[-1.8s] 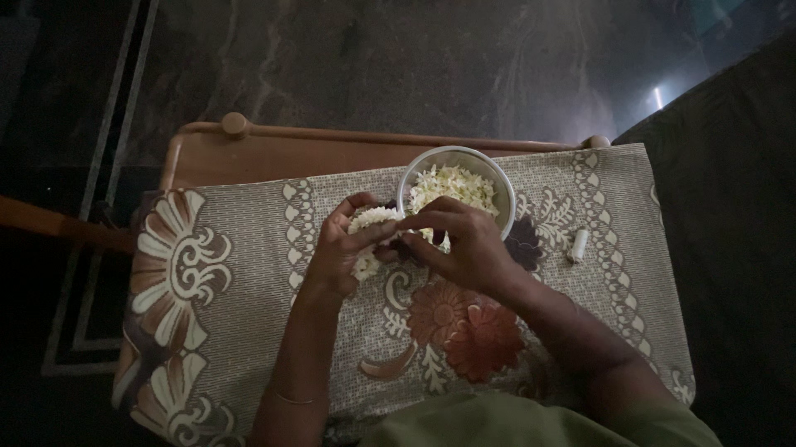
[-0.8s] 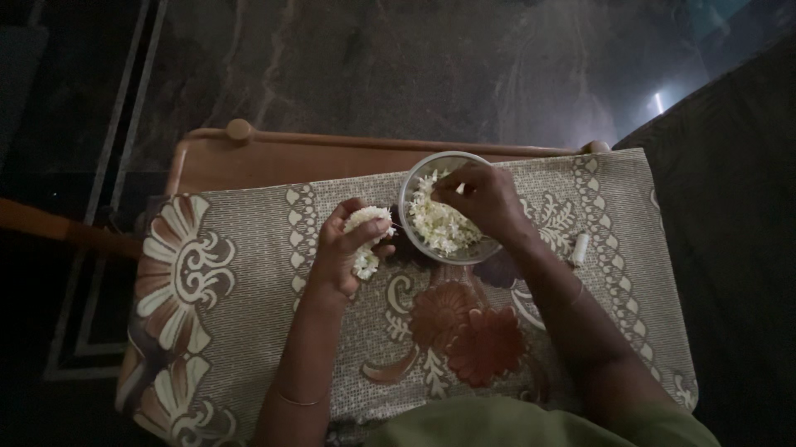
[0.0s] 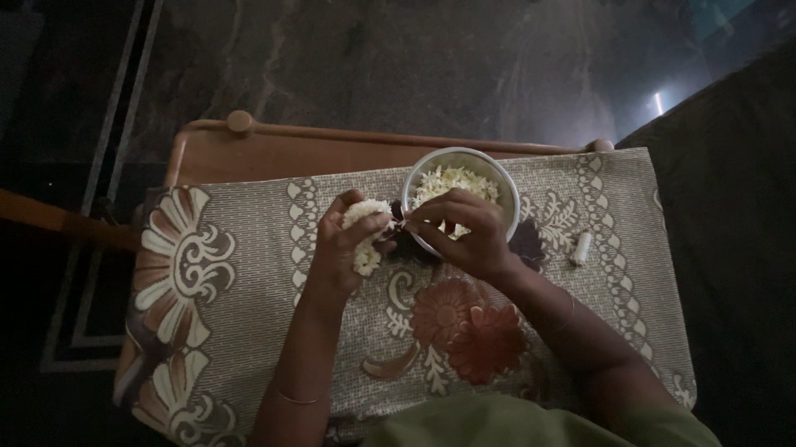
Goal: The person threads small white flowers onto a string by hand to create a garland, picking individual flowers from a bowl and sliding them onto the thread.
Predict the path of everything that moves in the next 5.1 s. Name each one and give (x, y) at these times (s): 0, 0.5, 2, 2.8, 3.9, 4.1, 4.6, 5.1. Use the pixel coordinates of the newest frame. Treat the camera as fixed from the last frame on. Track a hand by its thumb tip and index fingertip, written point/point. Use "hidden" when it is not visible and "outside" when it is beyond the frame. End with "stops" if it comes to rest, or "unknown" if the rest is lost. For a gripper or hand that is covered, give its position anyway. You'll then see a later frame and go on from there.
left hand: (380, 219)/(364, 197) (381, 220)/(369, 196) (371, 220)/(357, 198) (375, 222)/(359, 197) (388, 228)/(374, 199) (384, 228)/(373, 197) (377, 224)/(364, 192) (377, 236)/(370, 200)
right hand: (416, 222)/(416, 215) (407, 230)/(403, 222) (400, 276)/(368, 245) (428, 277)/(422, 264) (414, 241)/(408, 228) (409, 244)/(402, 229) (407, 273)/(389, 230) (426, 243)/(405, 214)

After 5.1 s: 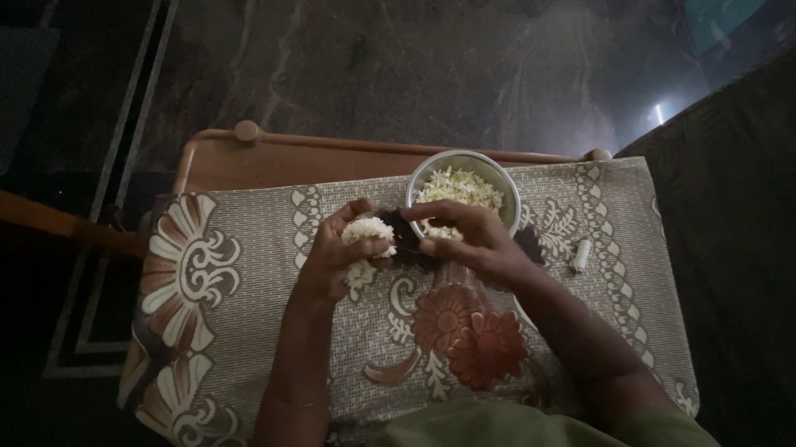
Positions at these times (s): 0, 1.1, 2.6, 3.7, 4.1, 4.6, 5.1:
white flower garland on thread: (366, 241) (369, 238) (373, 235) (372, 231) (368, 228) (368, 228) (393, 244)
left hand: (380, 242)/(373, 207) (386, 235)/(369, 205) (392, 235)/(370, 200) (394, 236)/(365, 205) (391, 230)/(360, 204) (389, 230)/(357, 205) (419, 255)/(389, 210)
right hand: (427, 248)/(407, 221) (418, 253)/(412, 251) (422, 248)/(416, 245) (421, 244)/(416, 238) (421, 240)/(414, 240) (425, 242)/(419, 240) (429, 219)/(428, 213)

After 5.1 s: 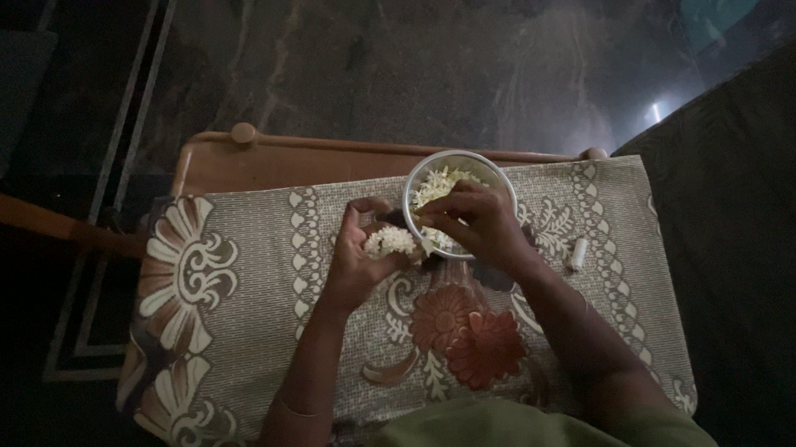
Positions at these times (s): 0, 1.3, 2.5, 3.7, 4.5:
white flower garland on thread: (392, 243) (374, 237) (393, 245) (377, 234) (368, 233)
left hand: (418, 254)/(388, 209) (384, 227)/(369, 192) (405, 237)/(390, 209) (401, 239)/(371, 204) (388, 227)/(358, 195)
right hand: (428, 218)/(427, 212) (421, 229)/(415, 226) (455, 179)/(457, 145) (468, 234)/(447, 220) (460, 254)/(437, 244)

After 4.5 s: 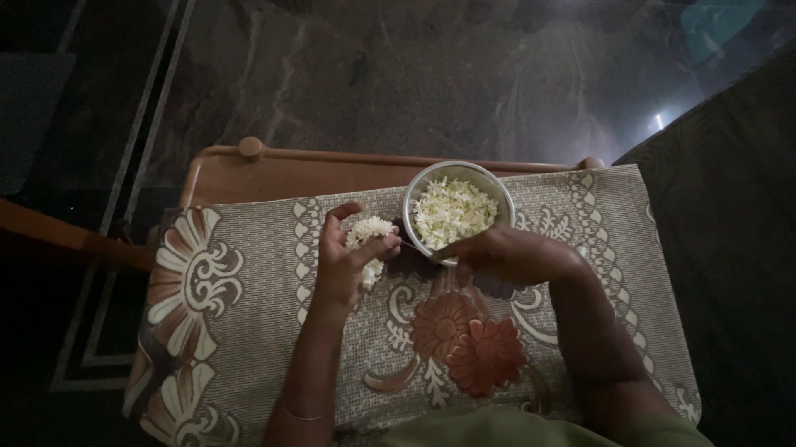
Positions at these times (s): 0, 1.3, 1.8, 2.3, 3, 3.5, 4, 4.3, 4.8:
left hand: (389, 237)/(360, 206) (384, 240)/(368, 209) (391, 236)/(361, 209) (394, 240)/(360, 210) (396, 238)/(382, 219) (401, 236)/(369, 214) (401, 236)/(368, 214) (401, 237)/(374, 215) (397, 236)/(377, 218)
right hand: (461, 263)/(437, 253) (465, 268)/(436, 256) (453, 282)/(426, 269) (445, 284)/(419, 269) (443, 281)/(417, 267) (443, 275)/(417, 262) stops

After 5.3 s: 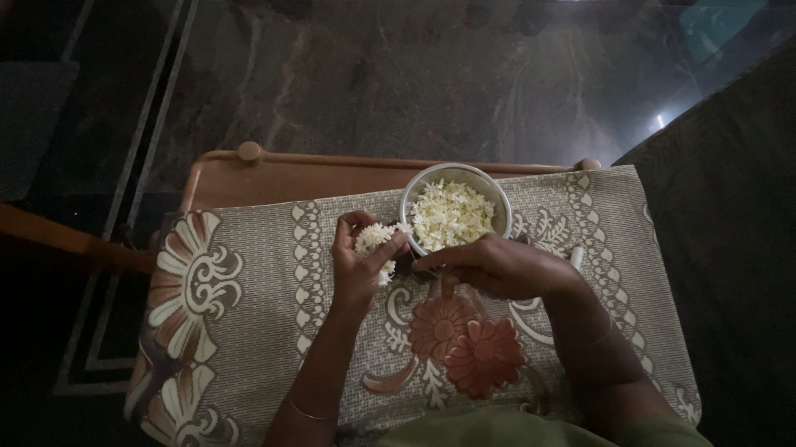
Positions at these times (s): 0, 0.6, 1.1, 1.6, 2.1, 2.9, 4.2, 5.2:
left hand: (399, 237)/(376, 221) (397, 237)/(368, 213) (397, 237)/(368, 214) (406, 244)/(377, 214) (388, 240)/(355, 208) (398, 247)/(366, 201) (398, 253)/(384, 207) (399, 242)/(385, 212)
right hand: (445, 276)/(416, 262) (449, 276)/(421, 263) (448, 276)/(420, 262) (432, 258)/(399, 233) (414, 239)/(386, 214) (422, 213)/(398, 200) (574, 162)/(571, 166) (575, 157)/(572, 157)

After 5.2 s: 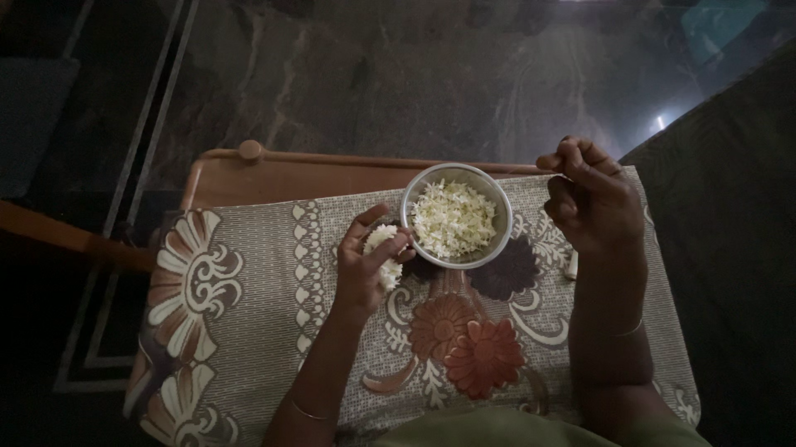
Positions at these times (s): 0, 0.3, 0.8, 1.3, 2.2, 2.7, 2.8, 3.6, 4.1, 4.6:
white flower garland on thread: (384, 252) (386, 250) (389, 255) (412, 271) (389, 259) (385, 253) (382, 252) (375, 246) (372, 245) (377, 248)
small white flower: hidden hidden hidden hidden (460, 212) (407, 238) (401, 238) (390, 233) hidden hidden
left hand: (401, 241)/(387, 211) (402, 238)/(388, 213) (411, 248)/(396, 220) (431, 283)/(433, 261) (408, 243)/(393, 228) (400, 238)/(384, 220) (395, 236)/(382, 221) (392, 234)/(374, 213) (388, 233)/(369, 210) (396, 237)/(376, 215)
right hand: (577, 156)/(574, 156) (581, 155)/(575, 154) (657, 206)/(642, 208) (455, 225)/(452, 208) (463, 209)/(462, 201) (415, 244)/(412, 238) (411, 242)/(412, 238) (410, 237)/(408, 227) (411, 243)/(404, 233) (432, 240)/(426, 234)

